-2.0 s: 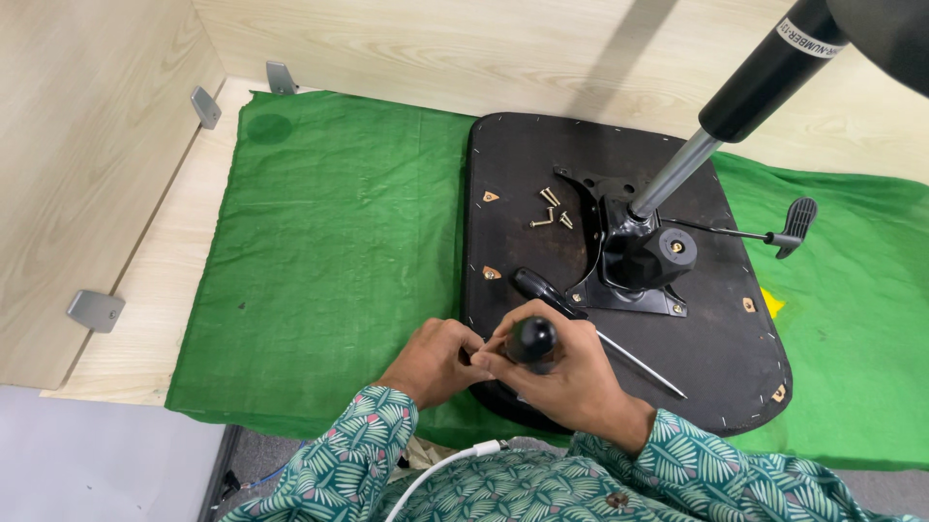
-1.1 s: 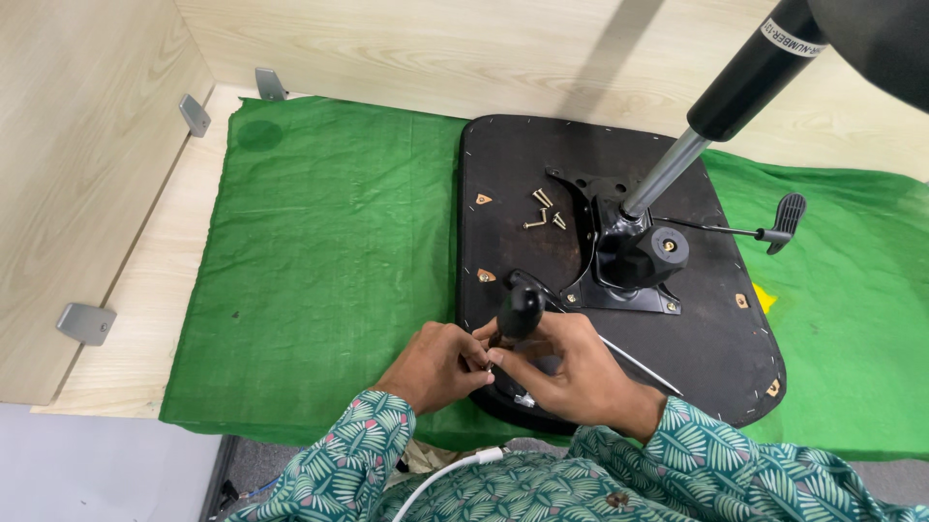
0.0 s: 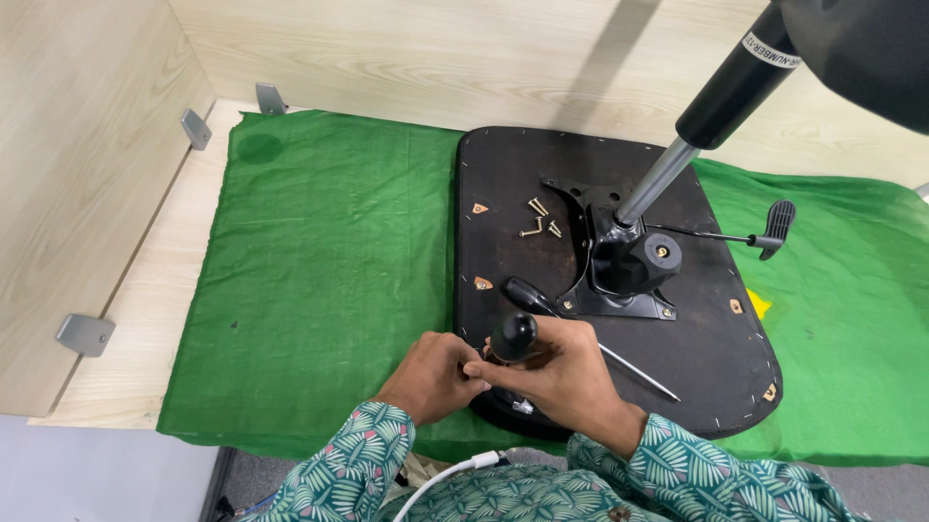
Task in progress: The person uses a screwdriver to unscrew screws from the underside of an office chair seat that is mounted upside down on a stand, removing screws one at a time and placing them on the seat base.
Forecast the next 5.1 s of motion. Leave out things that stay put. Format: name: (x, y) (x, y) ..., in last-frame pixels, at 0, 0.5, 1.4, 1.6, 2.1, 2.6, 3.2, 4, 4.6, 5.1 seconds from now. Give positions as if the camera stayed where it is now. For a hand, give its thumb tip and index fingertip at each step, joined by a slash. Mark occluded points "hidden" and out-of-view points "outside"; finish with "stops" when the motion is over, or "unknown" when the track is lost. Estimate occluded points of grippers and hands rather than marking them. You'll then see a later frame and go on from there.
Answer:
black-handled screwdriver with shorter shaft: (511, 341) (505, 330) (564, 281) (579, 282) (561, 311) (554, 298) (575, 342) (538, 271) (528, 256) (528, 256)
long black-handled flathead screwdriver: (598, 345) (598, 345) (598, 345) (598, 345) (544, 311) (516, 297) (549, 270) (620, 266) (660, 227) (690, 219)
left hand: (484, 383)/(481, 376) (485, 384)/(483, 379) (510, 351)/(512, 297) (526, 348)/(541, 258) (534, 306)/(512, 297) (495, 257)/(476, 247) (523, 241)/(495, 217) (548, 298)/(544, 250) (561, 311)/(571, 293) (570, 306)/(571, 299)
right hand: (481, 368)/(495, 355) (495, 366)/(483, 335) (548, 289)/(549, 275) (566, 286)/(575, 275) (547, 319)/(560, 302) (540, 308)/(555, 288) (535, 285)/(533, 309) (604, 271)/(570, 274) (618, 254)/(630, 246) (616, 253)/(635, 234)

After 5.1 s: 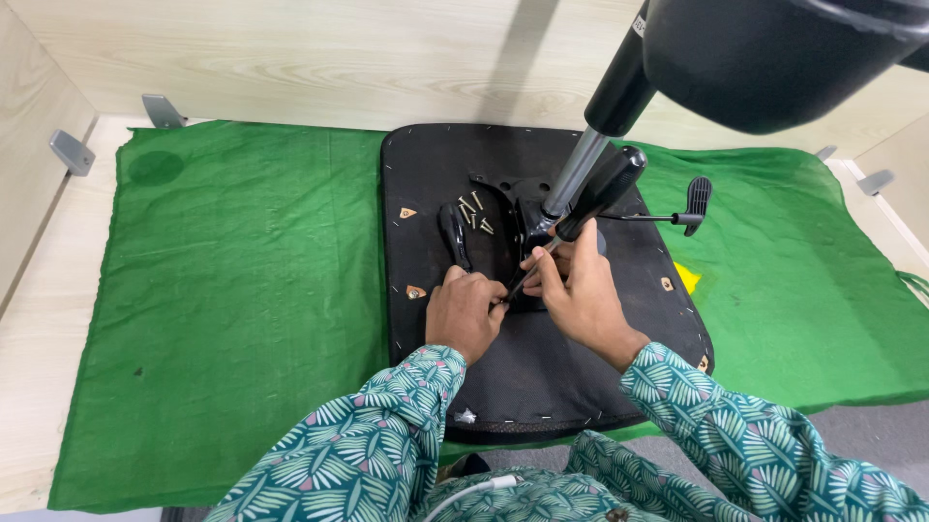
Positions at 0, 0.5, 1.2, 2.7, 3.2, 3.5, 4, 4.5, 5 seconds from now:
long black-handled flathead screwdriver: (565, 235) (552, 219) (574, 216) (601, 234) (497, 363) (469, 373) (419, 392) (262, 487) (292, 509)
small brass screw: (410, 396) (410, 396) (410, 396) (410, 396) (410, 396) (403, 401) (390, 408) stops
left hand: (503, 307)/(503, 299) (507, 303)/(502, 303) (507, 305)/(498, 304) (473, 296)/(477, 280) (403, 332)/(400, 308) (410, 346)/(410, 325) (405, 410)/(403, 395) stops
right hand: (538, 251)/(555, 230) (529, 233)/(554, 212) (544, 226)/(545, 215) (580, 227)/(578, 221) (475, 347)/(493, 347) (462, 354)/(478, 347) (457, 316)/(456, 309) (433, 322)/(439, 300) (466, 342)/(466, 320)

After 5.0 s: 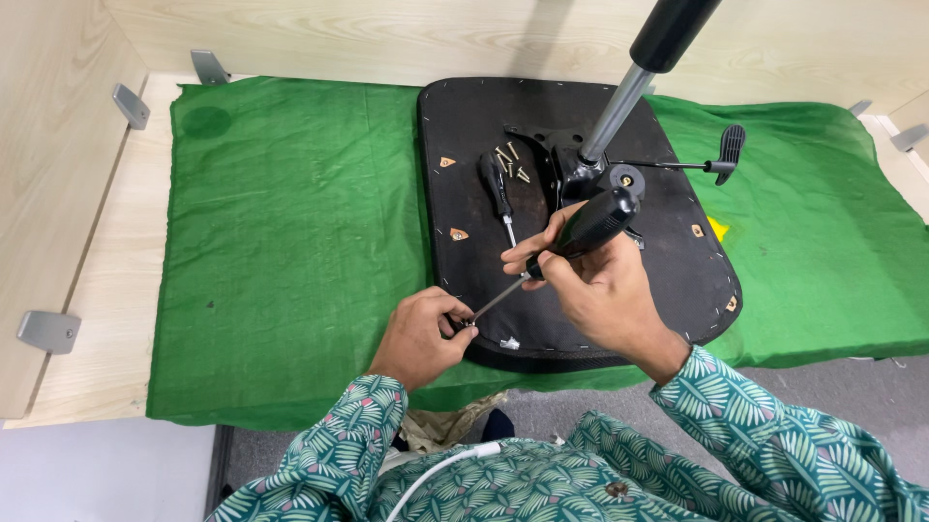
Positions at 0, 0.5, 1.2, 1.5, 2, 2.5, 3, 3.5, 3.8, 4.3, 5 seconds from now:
long black-handled flathead screwdriver: (546, 261) (537, 249) (537, 252) (523, 252) (520, 248) (525, 243) (516, 254) (516, 255) (524, 257) (532, 243) (527, 157)
left hand: (473, 333)/(470, 320) (475, 328)/(472, 318) (474, 333)/(467, 319) (473, 334)/(466, 320) (473, 332)/(466, 321) (471, 330)/(468, 320) (470, 329)/(468, 324) (467, 331)/(469, 320) (471, 329)/(471, 320) (472, 330)/(470, 325) (466, 244)/(459, 228)
right hand: (546, 257)/(547, 235) (537, 253)/(531, 231) (532, 263)/(528, 243) (517, 280)/(496, 264) (512, 277)/(502, 267) (508, 261)/(518, 254) (498, 282)/(494, 257) (504, 281)/(493, 269) (505, 282)/(502, 263) (514, 265)/(508, 239) (510, 157)/(516, 148)

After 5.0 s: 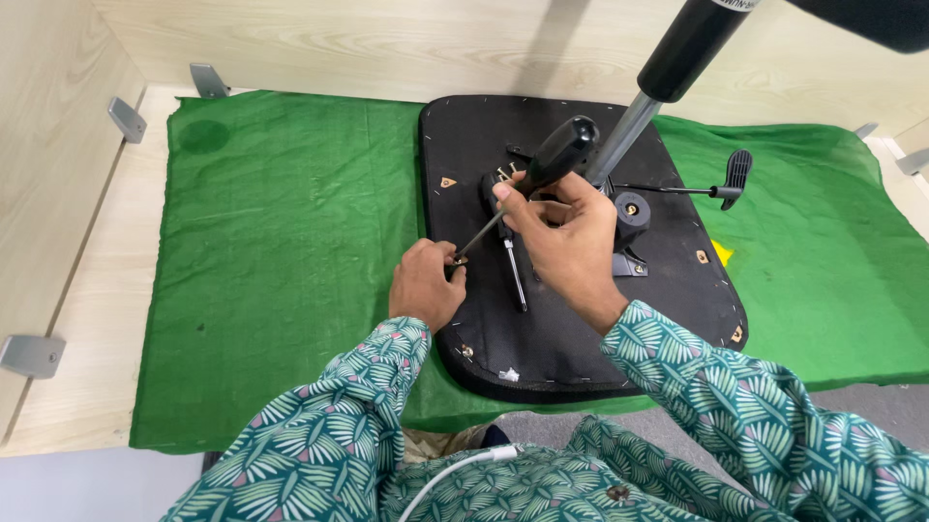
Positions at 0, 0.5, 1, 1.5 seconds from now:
long black-handled flathead screwdriver: (523, 190) (511, 189) (504, 180) (498, 182)
right hand: (504, 190)/(511, 180) (485, 194)/(504, 175) (489, 191)/(491, 177) (477, 193)/(492, 184)

